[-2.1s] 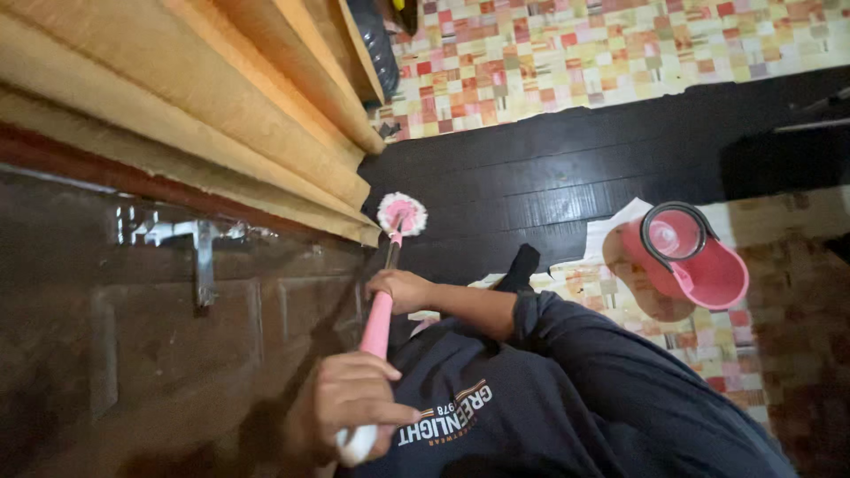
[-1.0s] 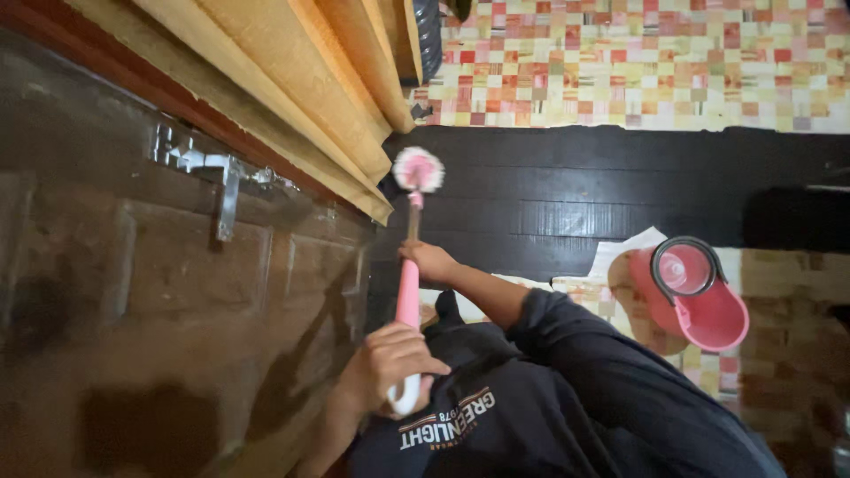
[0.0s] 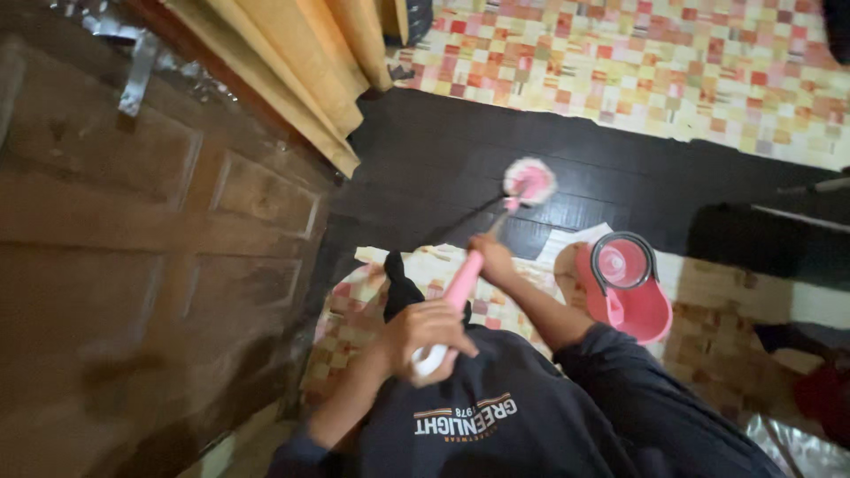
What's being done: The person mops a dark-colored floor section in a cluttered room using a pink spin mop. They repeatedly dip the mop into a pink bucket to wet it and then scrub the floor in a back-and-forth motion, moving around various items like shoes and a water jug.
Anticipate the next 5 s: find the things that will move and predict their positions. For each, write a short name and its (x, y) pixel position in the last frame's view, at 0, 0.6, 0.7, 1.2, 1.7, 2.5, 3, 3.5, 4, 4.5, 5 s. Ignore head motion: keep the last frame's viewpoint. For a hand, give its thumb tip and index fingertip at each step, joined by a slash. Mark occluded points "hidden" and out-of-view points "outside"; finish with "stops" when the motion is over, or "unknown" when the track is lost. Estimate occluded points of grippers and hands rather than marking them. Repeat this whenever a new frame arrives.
pink spin mop: (483, 247) (396, 274) (435, 274) (477, 267) (279, 279) (445, 280) (317, 253) (477, 206) (433, 161) (407, 125) (525, 93)
left hand: (445, 352)/(465, 351) (365, 413)/(378, 403) (376, 400)/(394, 396) (413, 363)/(427, 366) (138, 428)/(157, 416) (369, 371)/(380, 375) (241, 365)/(244, 356) (417, 279)/(427, 275) (359, 206)/(370, 203) (380, 169)/(395, 156) (472, 139)/(483, 136)
right hand: (464, 260)/(470, 253) (388, 294)/(391, 286) (424, 290)/(429, 283) (460, 277)/(466, 272) (280, 308)/(285, 294) (443, 290)/(445, 281) (328, 279)/(330, 268) (461, 230)/(465, 215) (418, 189)/(420, 181) (388, 176)/(391, 162) (511, 132)/(511, 123)

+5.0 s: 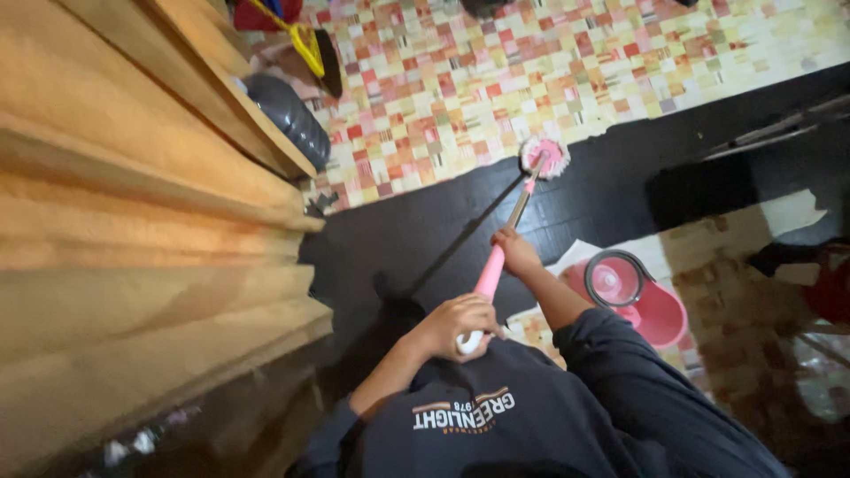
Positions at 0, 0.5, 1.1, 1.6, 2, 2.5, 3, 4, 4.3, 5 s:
pink spin mop: (505, 236) (318, 216) (461, 133) (376, 93) (436, 49) (487, 4) outside outside (567, 19) (690, 152)
left hand: (486, 340)/(497, 337) (294, 340)/(311, 333) (419, 223)/(430, 221) (361, 160)/(376, 150) (396, 83)/(406, 67) (433, 33)/(438, 29) outside outside outside (618, 154)/(704, 172)
right hand: (495, 250)/(492, 242) (323, 251)/(322, 244) (456, 162)/(456, 155) (367, 155)/(362, 143) (413, 111)/(419, 102) (469, 63)/(473, 52) (288, 1)/outside (496, 38)/(503, 38) (525, 62)/(531, 66) (592, 186)/(629, 188)

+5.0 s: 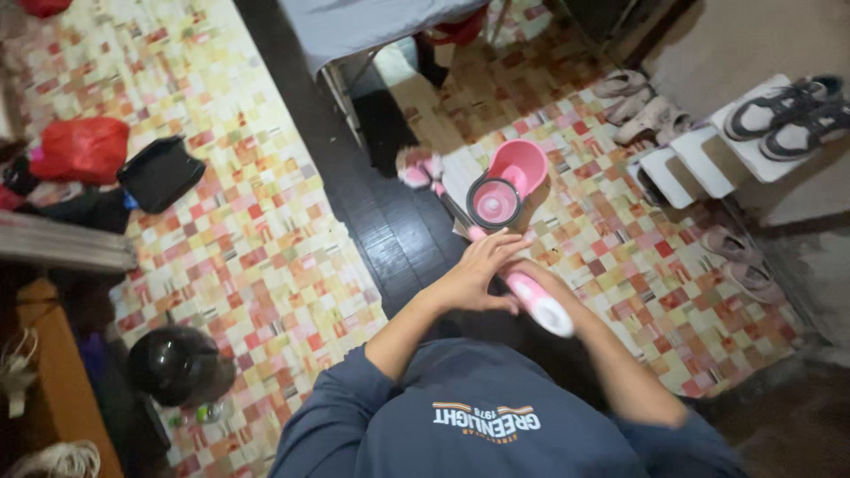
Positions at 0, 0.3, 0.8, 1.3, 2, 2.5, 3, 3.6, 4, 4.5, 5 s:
pink spin mop: (481, 239) (531, 253) (442, 150) (503, 191) (443, 113) (544, 258) (444, 247) (504, 324) (425, 333) (453, 376) outside
left hand: (514, 313)/(525, 245) (540, 290)/(553, 272) (442, 166)/(456, 157) (510, 230)/(518, 211) (442, 169)/(453, 130) (534, 282)/(550, 264) (439, 261)/(449, 239) (496, 330)/(508, 309) (437, 352)/(430, 312) (455, 377)/(455, 347) (593, 469)/(603, 448)
right hand: (514, 305)/(507, 271) (607, 355)/(608, 310) (442, 193)/(446, 181) (610, 238)/(636, 233) (464, 149)/(468, 140) (704, 332)/(707, 306) (542, 280)/(545, 268) (690, 378)/(685, 344) (496, 383)/(498, 373) (521, 437)/(517, 425) outside

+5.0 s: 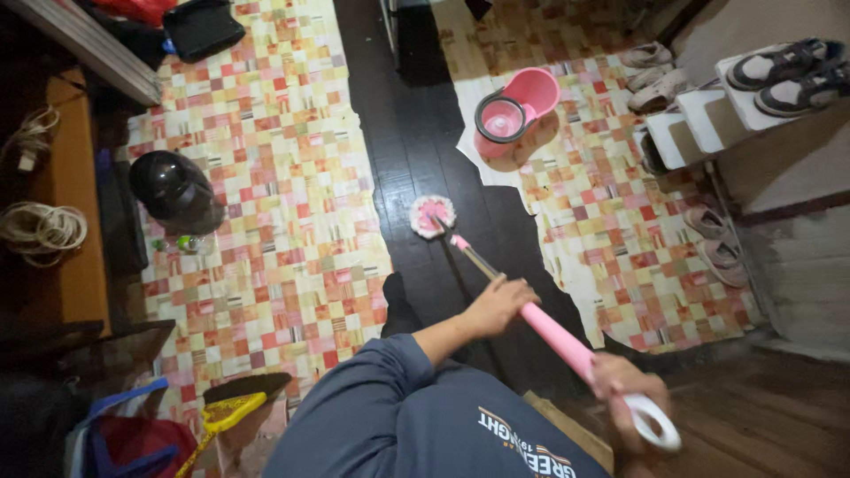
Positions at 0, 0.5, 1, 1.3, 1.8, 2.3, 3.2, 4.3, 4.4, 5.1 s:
pink spin mop: (519, 304) (462, 217) (588, 326) (535, 269) (476, 194) (600, 349) (464, 227) (352, 184) (349, 181) (490, 214)
left hand: (523, 317)/(536, 298) (488, 285)/(486, 249) (559, 368)/(603, 346) (533, 333)/(545, 282) (492, 325)/(500, 280) (550, 363)/(587, 333) (485, 292)/(485, 247) (376, 211)/(368, 182) (377, 206)/(380, 178) (483, 277)/(519, 245)
right hand: (613, 397)/(620, 386) (491, 282)/(495, 275) (723, 452)/(727, 434) (608, 351)/(617, 344) (511, 245)/(516, 235) (806, 464)/(797, 449) (545, 283)/(544, 268) (413, 220)/(413, 212) (407, 218)/(406, 209) (620, 267)/(612, 257)

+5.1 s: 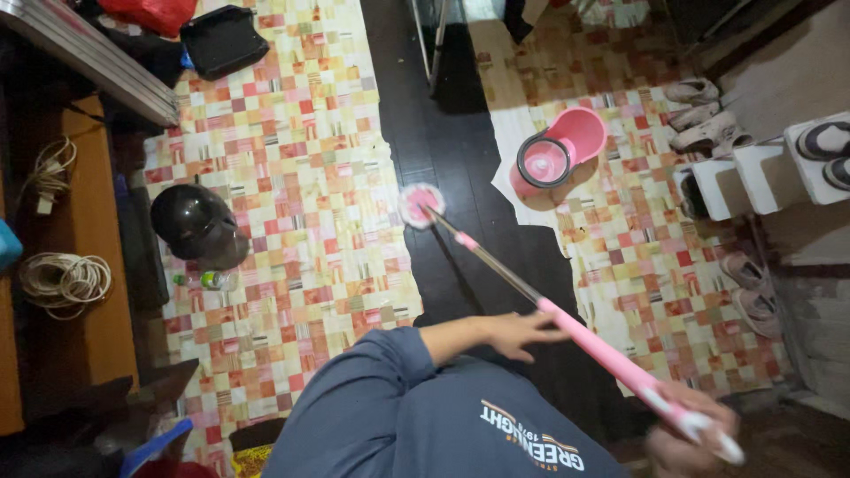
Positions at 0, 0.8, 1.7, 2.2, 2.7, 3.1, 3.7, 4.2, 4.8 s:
pink spin mop: (542, 304) (567, 281) (532, 237) (580, 264) (532, 144) (565, 193) (625, 360) (506, 243) (633, 355)
left hand: (527, 363)/(569, 335) (554, 333)/(561, 285) (530, 261)/(527, 231) (557, 289)/(568, 271) (521, 256)/(524, 210) (546, 291)/(548, 244) (602, 365)/(618, 351) (554, 304)/(542, 262) (608, 363)/(640, 345)
right hand: (703, 409)/(690, 389) (670, 365)/(668, 350) (548, 340)/(569, 316) (686, 380)/(685, 364) (528, 213)/(544, 198) (602, 262)/(612, 247) outside (563, 302)/(566, 291) (832, 457)/outside

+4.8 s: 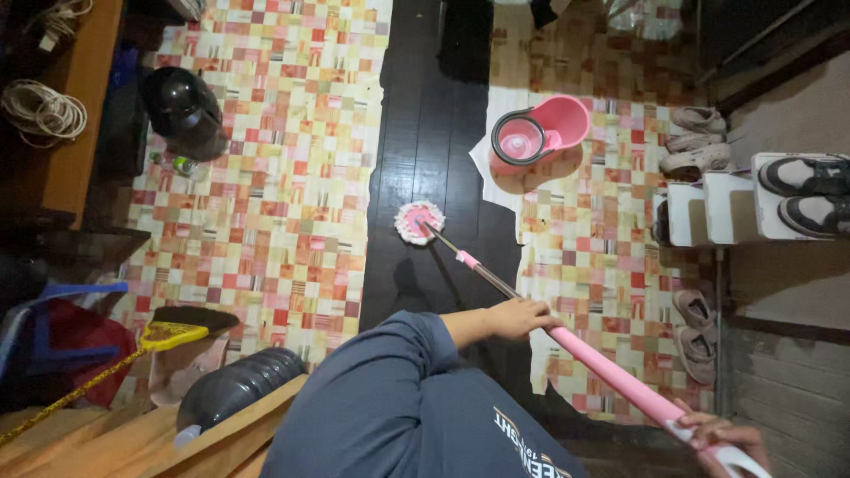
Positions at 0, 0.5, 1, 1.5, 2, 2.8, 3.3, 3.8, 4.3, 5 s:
pink spin mop: (547, 325) (428, 216) (540, 252) (443, 235) (545, 274) (479, 325) (622, 340) (495, 374) (619, 372) (662, 378)
left hand: (528, 336)/(561, 323) (428, 238)/(436, 206) (555, 287)/(571, 254) (474, 263)/(460, 227) (571, 300)/(566, 261) (525, 333)/(484, 304) (648, 358)/(638, 317) (526, 380)/(504, 348) (652, 399)/(630, 348) (685, 392)/(658, 350)
right hand: (691, 445)/(711, 435) (486, 279)/(487, 265) (705, 298)/(690, 272) (534, 255)/(526, 242) (679, 281)/(670, 262) (577, 345)/(568, 328) (845, 353)/(788, 322) (604, 412)/(593, 396) (812, 406)/(781, 377) outside/(837, 373)

